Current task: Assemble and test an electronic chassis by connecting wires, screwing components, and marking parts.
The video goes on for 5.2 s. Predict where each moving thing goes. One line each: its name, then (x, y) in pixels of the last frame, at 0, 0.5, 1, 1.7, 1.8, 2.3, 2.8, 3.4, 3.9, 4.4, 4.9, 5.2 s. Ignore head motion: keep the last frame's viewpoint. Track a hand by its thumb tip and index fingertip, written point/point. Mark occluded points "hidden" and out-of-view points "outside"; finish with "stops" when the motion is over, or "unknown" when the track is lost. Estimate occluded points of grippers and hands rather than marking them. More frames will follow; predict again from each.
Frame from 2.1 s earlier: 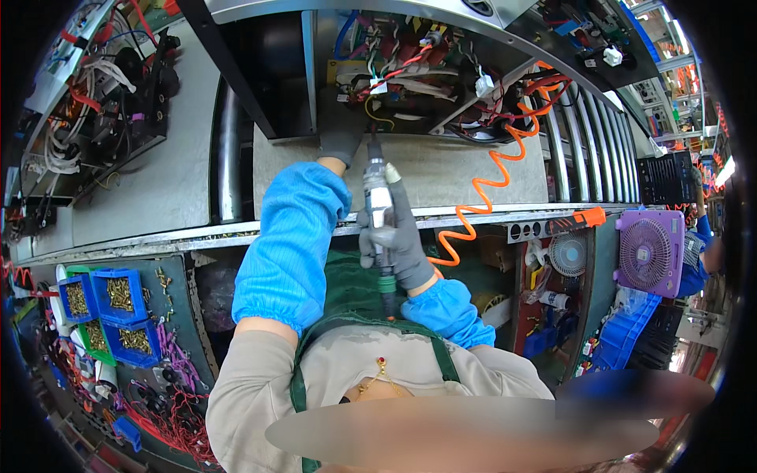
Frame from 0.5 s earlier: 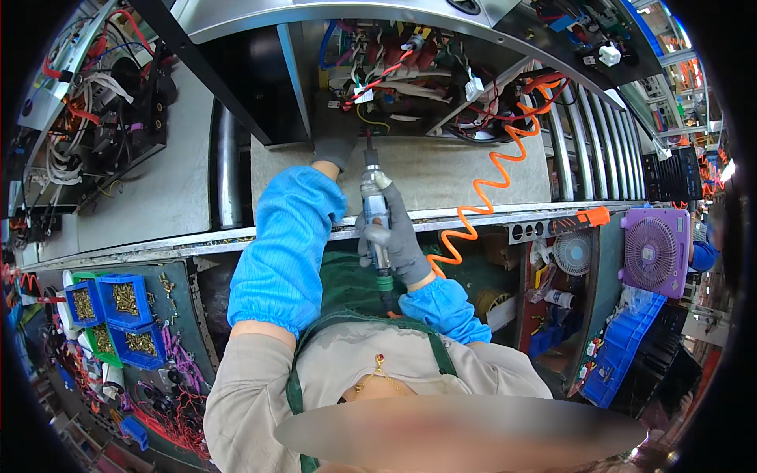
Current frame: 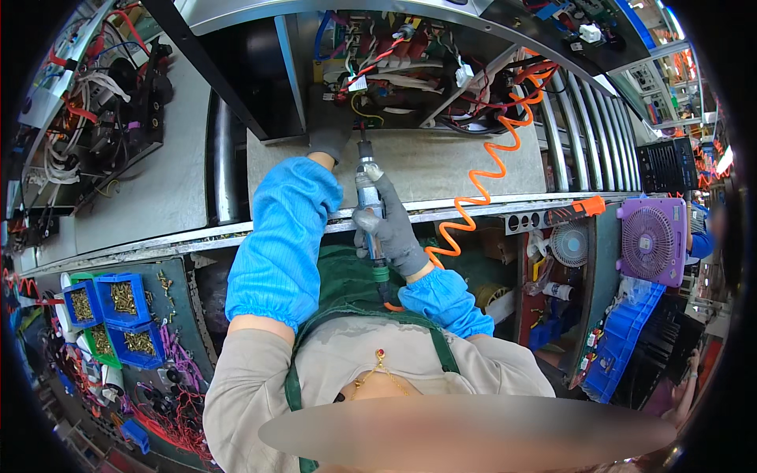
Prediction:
pneumatic screwdriver: (370, 210) (380, 202) (392, 222) (444, 162) (445, 165) (448, 164) (448, 164) (437, 170) (469, 244) (521, 231) hidden hidden
orange coiled air hose: (494, 163) (498, 166) (516, 173) (530, 123) (530, 122) (530, 117) (530, 117) (536, 114) (577, 168) (579, 147) (605, 164) (614, 152)
left hand: (349, 97)/(337, 97) (348, 110)/(334, 97) (332, 127)/(330, 113) (337, 90)/(331, 95) (339, 89)/(333, 94) (345, 129)/(343, 120) (342, 134)/(344, 123) (331, 137)/(337, 122) (406, 206)/(413, 181) (373, 220)/(378, 210) (367, 207)/(368, 199) (359, 205)/(359, 197)
right hand: (360, 219)/(371, 174) (388, 203)/(383, 173) (399, 236)/(393, 201) (428, 169)/(430, 140) (420, 165)/(422, 136) (367, 112)/(365, 97) (360, 127)/(367, 108) (443, 178)/(438, 151) (483, 259)/(484, 235) (528, 228)/(531, 225) (526, 208)/(527, 200) (597, 121)/(619, 117)

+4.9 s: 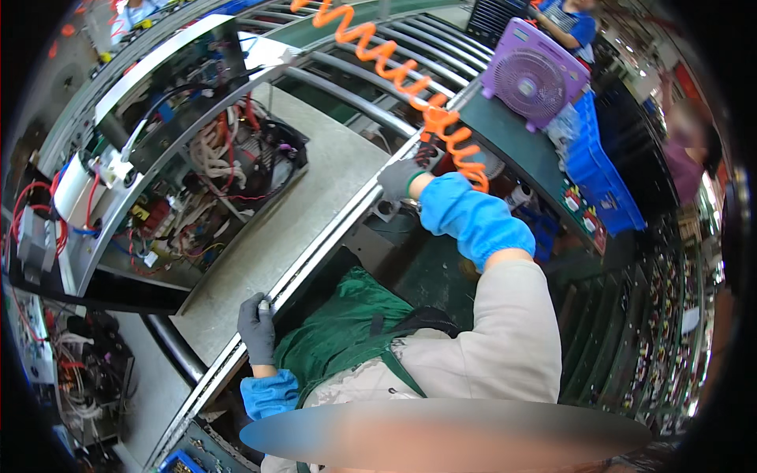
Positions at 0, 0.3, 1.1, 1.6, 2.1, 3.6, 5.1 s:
orange coiled air hose: (408, 83) (402, 67) (503, 72) (467, 66) (389, 89) (301, 168) (208, 45)
metal chassis with white capacitor: (160, 177) (160, 177) (160, 177) (178, 143) (176, 131) (356, 3) outside
metal chassis with green circuit boards: (71, 367) (71, 367) (71, 367) (71, 367) (71, 367) hidden (77, 417)
gray pallet board: (278, 225) (278, 225) (278, 225) (278, 225) (287, 235) (384, 115) hidden
gray pallet board: (142, 396) (142, 396) (142, 396) (142, 396) (142, 396) hidden (122, 429)
left hand: (263, 303)/(262, 298) (258, 307)/(256, 301) (141, 198)/(131, 186) (107, 263)/(77, 275) (107, 257)/(85, 267) (338, 54)/(312, 37) (123, 366)/(114, 371)
right hand: (386, 186)/(384, 179) (343, 73)/(357, 45) (427, 58)/(490, 27) (374, 72)/(407, 38) (262, 131)/(260, 115) (333, 172)/(259, 125) (249, 304)/(237, 290)

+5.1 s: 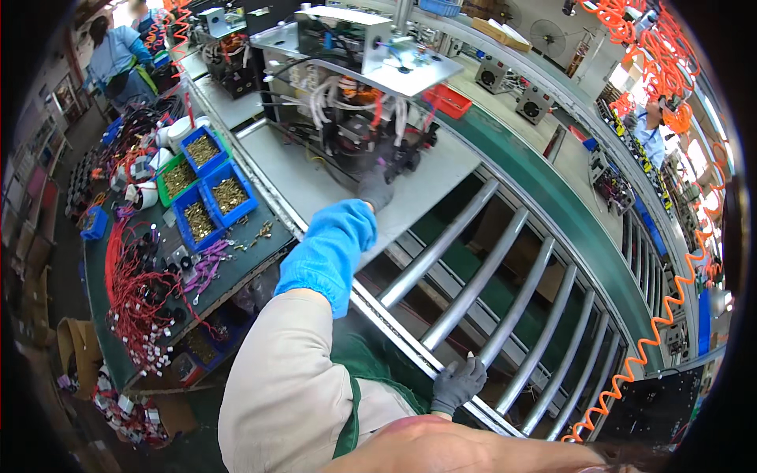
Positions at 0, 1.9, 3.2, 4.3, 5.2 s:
metal chassis with green circuit boards: (349, 101) (515, 234) (506, 221) (515, 220) (515, 195)
gray pallet board: (337, 171) (455, 317) (453, 319) (495, 369) (495, 369)
wire bundle with white connector: hidden (503, 122) (503, 122) (528, 159) (599, 141)
left hand: (388, 184)/(380, 167) (449, 91)/(446, 57) (445, 126)/(440, 106) (443, 184)/(433, 177) (430, 229)/(431, 236)
right hand: (456, 366)/(471, 358) outside (626, 243)/(632, 235) (531, 125)/(531, 129) (555, 253)/(546, 235)

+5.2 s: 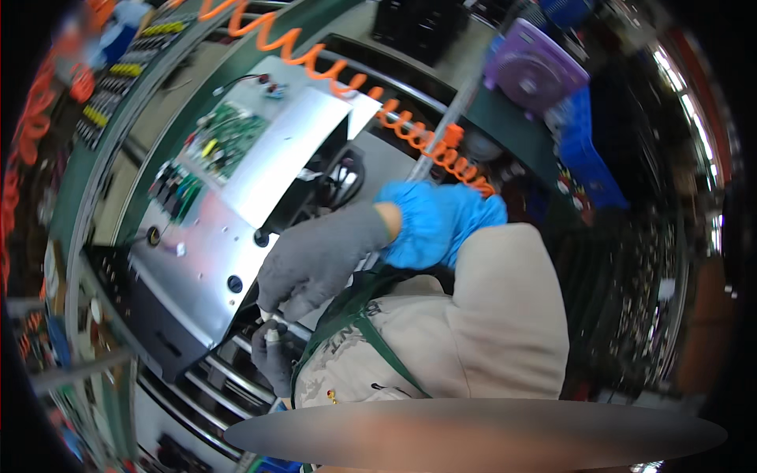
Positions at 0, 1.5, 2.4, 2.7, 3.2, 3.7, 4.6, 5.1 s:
left hand: (271, 331)/(273, 324) (268, 439)/(261, 436) outside outside outside outside outside outside
right hand: (298, 320)/(279, 315) (257, 394)/(261, 391) (245, 411)/(247, 408) (248, 422)/(251, 419) (246, 472)/(232, 463) outside (234, 472)/outside outside

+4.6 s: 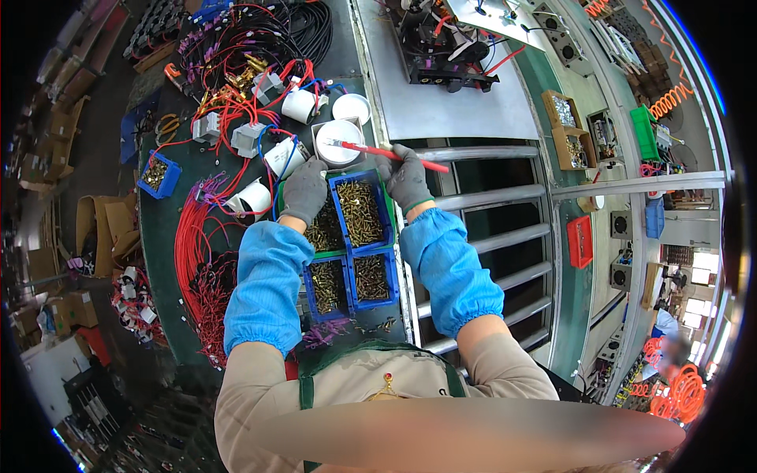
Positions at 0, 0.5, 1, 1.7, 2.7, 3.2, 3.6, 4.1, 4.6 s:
red-handled brush: (384, 154) (490, 235) outside outside outside (561, 472) outside outside outside
wire bundle with white connector: hidden hidden hidden (554, 438) (573, 397) (578, 406) stops
left hand: (320, 176)/(322, 171) (362, 196)/(362, 181) (513, 375)/(522, 375) (548, 439)/(548, 439) (580, 373)/(584, 370) (580, 391)/(588, 383) (581, 384)/(584, 380) (581, 378)/(578, 379) (578, 356)/(580, 352)
right hand: (397, 147)/(386, 148) (496, 227)/(468, 204) outside outside outside (560, 459)/(555, 454) (554, 466)/(553, 463) stops

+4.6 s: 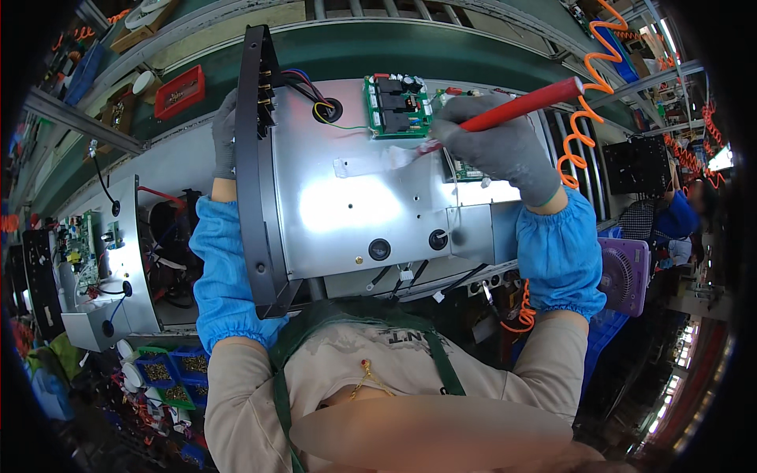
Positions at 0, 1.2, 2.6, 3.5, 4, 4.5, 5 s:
red-handled brush: (485, 121) (520, 101) (267, 219) (417, 291) (412, 128) (395, 134) (445, 121)
small rectangular metal plate: hidden hidden (196, 417) (351, 332) (373, 159) (365, 159) (364, 166)
left hand: (245, 101)/(253, 91) (232, 186)/(246, 168) (201, 414)/(203, 413) (314, 332)/(333, 327) (313, 292)/(310, 280) (315, 292)/(315, 278) (405, 223)/(376, 177)
right hand: (436, 137)/(436, 129) (510, 79)/(499, 76) (230, 204)/(226, 186) (394, 340)/(387, 318) (411, 165)/(402, 139) (397, 151)/(387, 128) (420, 107)/(433, 88)

